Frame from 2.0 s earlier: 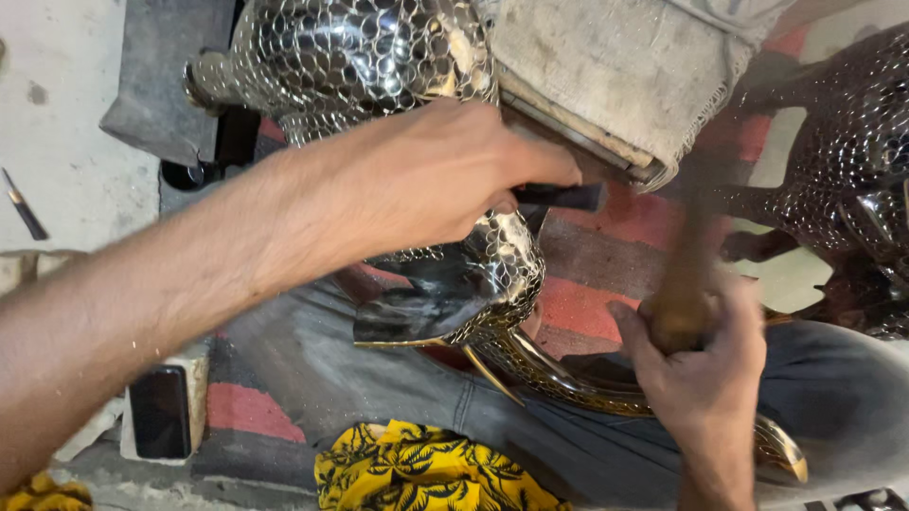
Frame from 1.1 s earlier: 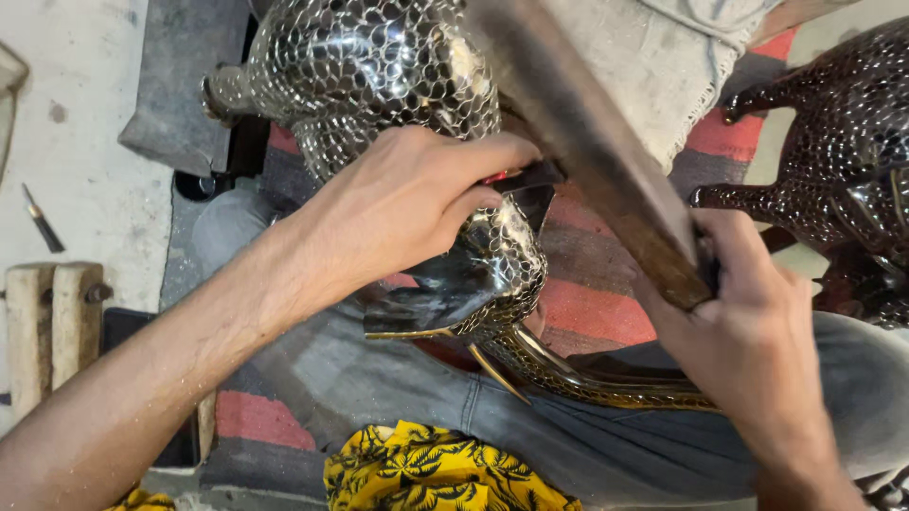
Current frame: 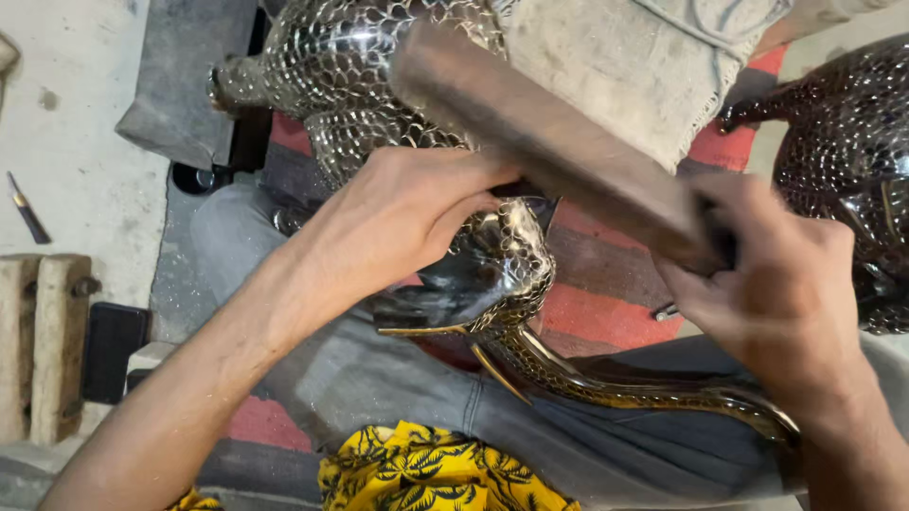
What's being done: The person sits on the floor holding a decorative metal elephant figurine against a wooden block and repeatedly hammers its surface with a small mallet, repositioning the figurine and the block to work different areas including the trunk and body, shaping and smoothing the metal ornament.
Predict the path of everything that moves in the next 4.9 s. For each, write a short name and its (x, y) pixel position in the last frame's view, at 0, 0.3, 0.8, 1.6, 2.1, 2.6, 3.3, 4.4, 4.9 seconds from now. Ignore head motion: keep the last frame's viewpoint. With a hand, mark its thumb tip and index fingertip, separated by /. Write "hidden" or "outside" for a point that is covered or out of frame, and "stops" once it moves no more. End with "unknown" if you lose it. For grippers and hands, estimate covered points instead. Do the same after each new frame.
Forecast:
dark wooden mallet stick: (557, 149) (674, 118) (641, 130) (489, 148) (574, 114) (447, 136) (605, 216) (761, 403) (753, 342)
small black chisel punch with red band: (508, 189) (491, 172) (444, 215) (475, 225) (485, 234) (480, 222) (529, 244) (559, 324) (592, 291)
left hand: (494, 207)/(525, 162) (479, 199)/(491, 154) (460, 229)/(464, 195) (480, 241)/(477, 207) (482, 247)/(490, 215) (489, 240)/(488, 202) (520, 257)/(546, 223) (523, 284)/(557, 308) (539, 277)/(625, 284)
right hand: (650, 254)/(688, 194) (667, 212)/(730, 162) (653, 259)/(703, 208) (685, 247)/(714, 165) (686, 249)/(711, 154) (651, 236)/(652, 159) (714, 301)/(747, 247) (614, 406)/(626, 396) (610, 410)/(637, 374)

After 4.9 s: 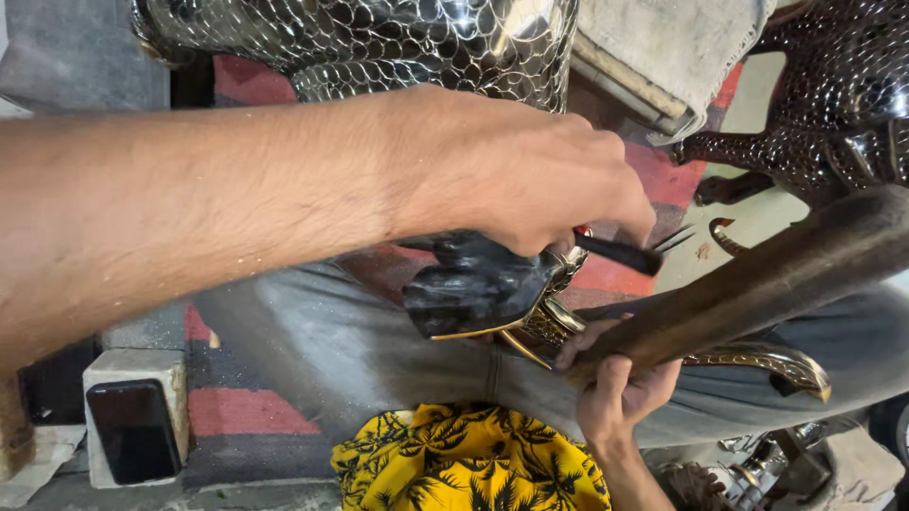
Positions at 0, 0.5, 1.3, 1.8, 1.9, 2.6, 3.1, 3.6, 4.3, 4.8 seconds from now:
dark wooden mallet stick: (753, 284) (730, 351) (747, 272) (849, 241) (805, 114) (622, 127) (694, 258) (777, 386) (777, 314) (676, 316)
small black chisel punch with red band: (614, 251) (595, 283) (669, 255) (536, 158) (531, 156) (561, 184) (603, 258) (591, 280) (599, 265) (589, 283)
left hand: (556, 239)/(647, 242) (523, 246)/(607, 270) (583, 224)/(660, 224) (527, 197)/(531, 137) (525, 196)/(530, 134) (545, 210)/(575, 158) (525, 241)/(621, 250) (541, 248)/(636, 273) (533, 239)/(610, 258) (518, 250)/(600, 274)
right hand: (619, 359)/(637, 320) (596, 365)/(610, 354) (628, 351)/(638, 316) (744, 300)/(796, 231) (724, 246)/(773, 173) (705, 210)/(725, 168) (637, 307)/(690, 306) (625, 301)/(638, 313) (613, 300)/(632, 307) (599, 304)/(620, 308)

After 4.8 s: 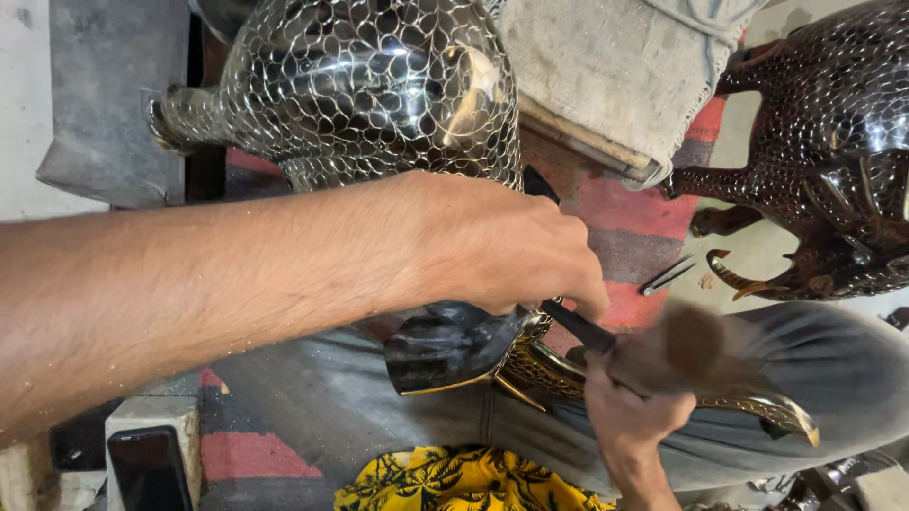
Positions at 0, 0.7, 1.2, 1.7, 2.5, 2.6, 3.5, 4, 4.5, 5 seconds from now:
dark wooden mallet stick: (675, 352) (674, 267) (628, 231) (739, 129) (643, 86) (539, 144) (617, 236) (631, 244) (727, 247) (749, 398)
small black chisel punch with red band: (575, 325) (569, 282) (554, 221) (486, 192) (518, 195) (517, 205) (563, 263) (566, 283) (573, 281) (572, 293)
left hand: (505, 295)/(586, 315) (498, 257)/(577, 261) (511, 239)/(553, 212) (489, 224)/(489, 166) (507, 225)/(516, 170) (506, 235)/(515, 185) (516, 266)/(574, 245) (516, 275)/(575, 263) (518, 283)/(589, 266) (515, 288)/(590, 279)
right hand: (598, 341)/(618, 345) (606, 307)/(638, 311) (606, 327)/(654, 310) (686, 255)/(706, 218) (640, 196)/(679, 150) (634, 233)/(676, 190) (616, 352)/(656, 314) (597, 356)/(634, 329) (636, 370)/(648, 332) (711, 435)/(721, 377)

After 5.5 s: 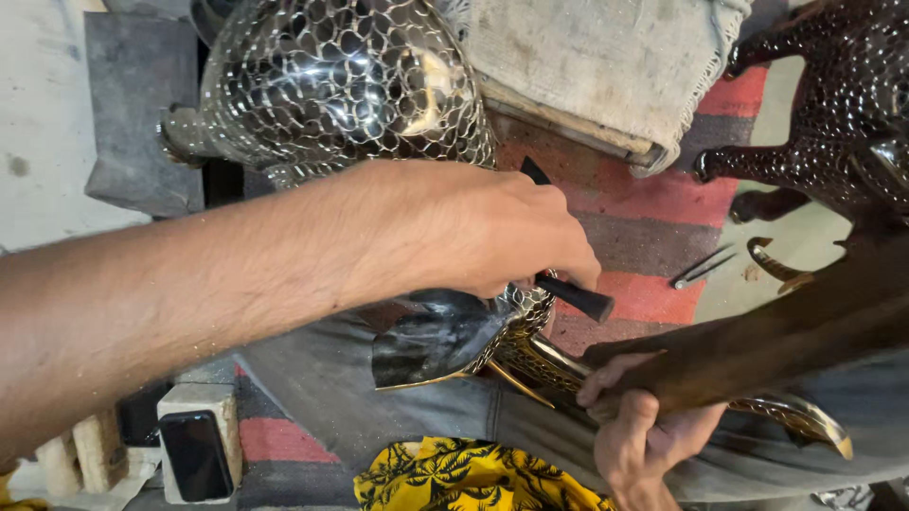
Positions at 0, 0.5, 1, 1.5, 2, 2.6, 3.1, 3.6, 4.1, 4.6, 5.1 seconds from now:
dark wooden mallet stick: (767, 341) (750, 289) (660, 230) (589, 174) (810, 115) (518, 164) (606, 113) (693, 187) (733, 172) (675, 203) (707, 234)
small black chisel punch with red band: (571, 294) (569, 271) (552, 239) (529, 215) (469, 187) (464, 204) (515, 180) (534, 201) (544, 226) (549, 210) (548, 244)
left hand: (500, 286)/(620, 286) (498, 257)/(572, 256) (495, 244)/(550, 224) (504, 232)/(545, 193) (470, 215)/(461, 157) (486, 215)/(482, 166) (502, 215)/(518, 155) (524, 222)/(562, 170) (513, 242)/(559, 212) (517, 229)/(561, 199) (506, 246)/(571, 224)
right hand: (597, 378)/(632, 353) (632, 354)/(653, 327) (630, 329)/(653, 301) (643, 304)/(670, 263) (680, 252)/(706, 223) (660, 249)/(685, 148) (698, 242)/(745, 158) (691, 325)/(731, 266) (641, 358)/(681, 312) (644, 355)/(674, 307) (643, 371)/(687, 332)

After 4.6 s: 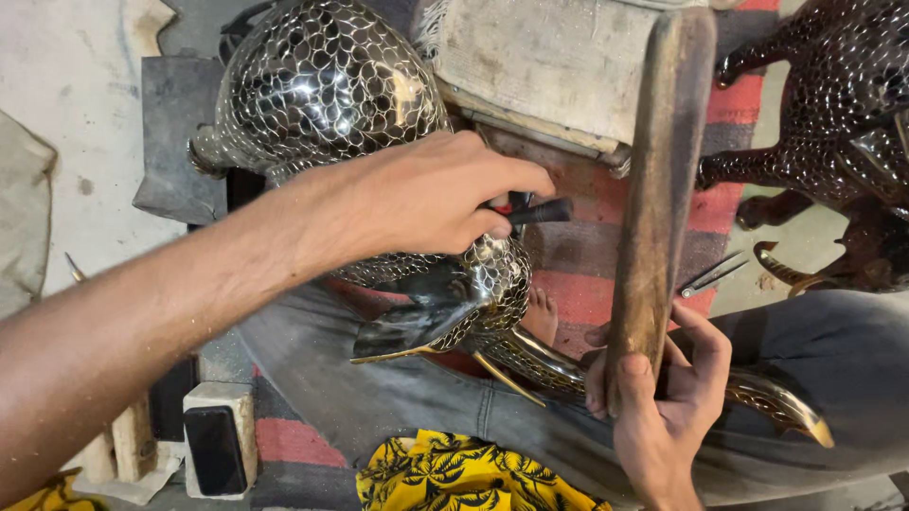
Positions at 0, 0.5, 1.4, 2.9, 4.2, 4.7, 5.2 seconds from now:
dark wooden mallet stick: (660, 206) (696, 236) (569, 217) (682, 190) (561, 183) (754, 225) (723, 243)
small black chisel punch with red band: (533, 213) (536, 247) (500, 213) (523, 215) (475, 198) (538, 215) (558, 273)
left hand: (502, 231)/(544, 203) (495, 249)/(558, 228) (473, 233)/(507, 196) (490, 227)/(531, 201) (471, 225)/(485, 174) (524, 239)/(564, 190) (514, 280)/(573, 261)
right hand: (634, 356)/(668, 310) (636, 374)/(682, 336) (622, 354)/(672, 310) (673, 346)/(726, 312) (656, 309)/(703, 258) (685, 371)/(689, 316) (656, 403)/(662, 355)

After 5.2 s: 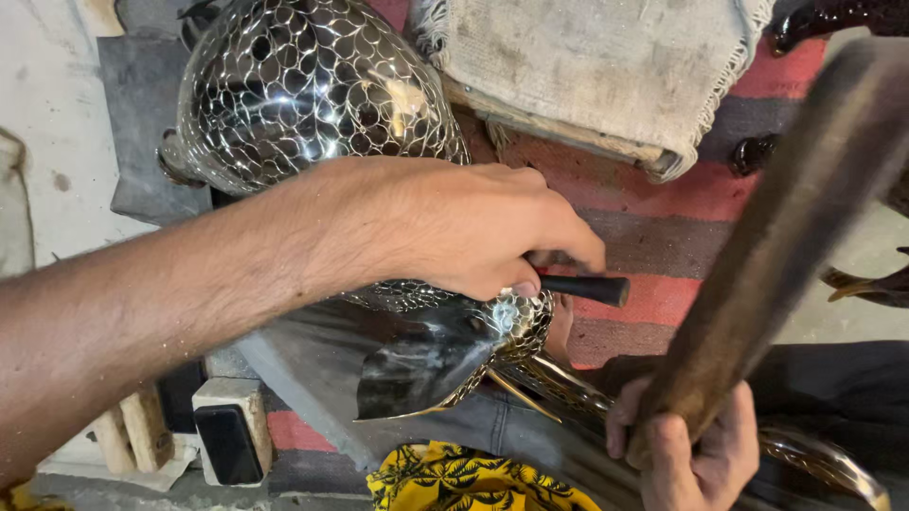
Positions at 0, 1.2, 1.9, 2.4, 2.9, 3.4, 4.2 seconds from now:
dark wooden mallet stick: (767, 248) (768, 208) (695, 131) (588, 150) (676, 157) (741, 222) (809, 328)
small black chisel punch with red band: (579, 287) (562, 251) (495, 196) (488, 197) (546, 214) (567, 260) (580, 307)
left hand: (531, 294)/(596, 272) (495, 251)/(578, 231) (490, 235)/(485, 173) (483, 232)/(483, 180) (525, 247)/(555, 197) (528, 268)/(586, 242) (499, 281)/(603, 293)
right hand: (680, 422)/(687, 364) (678, 370)/(693, 336) (745, 295)/(753, 222) (692, 264)/(704, 173) (722, 317)/(723, 258) (680, 369)/(698, 325) (640, 411)/(685, 367)

